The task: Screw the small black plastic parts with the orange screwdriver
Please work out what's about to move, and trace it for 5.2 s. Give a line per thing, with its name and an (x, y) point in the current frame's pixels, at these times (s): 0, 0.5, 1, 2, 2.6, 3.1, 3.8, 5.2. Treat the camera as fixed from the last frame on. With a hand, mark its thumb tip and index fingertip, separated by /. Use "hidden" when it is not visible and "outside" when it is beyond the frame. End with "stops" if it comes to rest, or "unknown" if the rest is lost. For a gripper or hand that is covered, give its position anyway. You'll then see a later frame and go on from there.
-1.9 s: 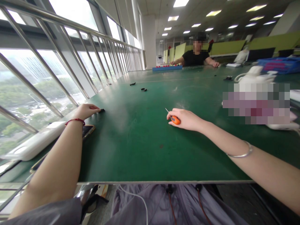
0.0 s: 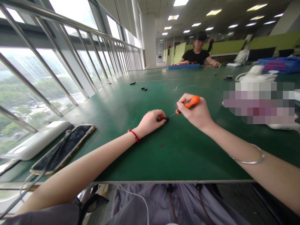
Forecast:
right hand: (178, 104)/(182, 109) (177, 105)/(180, 103) (176, 106)/(178, 98) (173, 106)/(177, 103) (176, 107)/(176, 99) (173, 109)/(175, 97) (174, 107)/(175, 103) (175, 107)/(178, 96)

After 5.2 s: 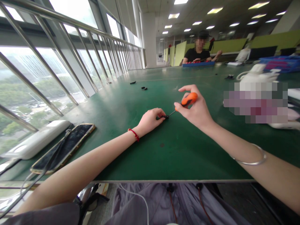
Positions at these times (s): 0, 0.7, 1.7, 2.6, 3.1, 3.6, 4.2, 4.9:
right hand: (176, 106)/(178, 95) (177, 105)/(180, 94) (176, 104)/(179, 102) (176, 105)/(178, 97) (175, 105)/(179, 95) (176, 105)/(177, 101) stops

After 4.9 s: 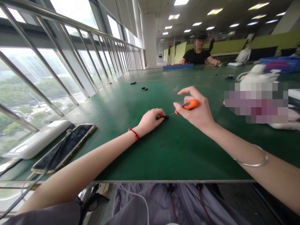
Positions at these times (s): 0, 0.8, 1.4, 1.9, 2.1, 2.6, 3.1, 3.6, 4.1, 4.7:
orange-handled screwdriver: (186, 108) (186, 107) (186, 107) (184, 104) (185, 108) (184, 107) (182, 103) (185, 108) stops
right hand: (175, 105)/(178, 100) (176, 105)/(178, 104) (176, 105)/(177, 100) (175, 105)/(177, 103) (174, 106)/(176, 100) (175, 106)/(177, 105) (175, 107)/(177, 95) (174, 106)/(176, 103) (176, 107)/(176, 103) (179, 103)/(181, 108)

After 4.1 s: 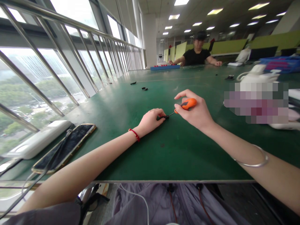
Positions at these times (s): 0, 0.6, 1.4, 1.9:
right hand: (176, 107)/(176, 103) (179, 103)/(181, 108) (177, 106)/(181, 111) (174, 108)/(176, 107)

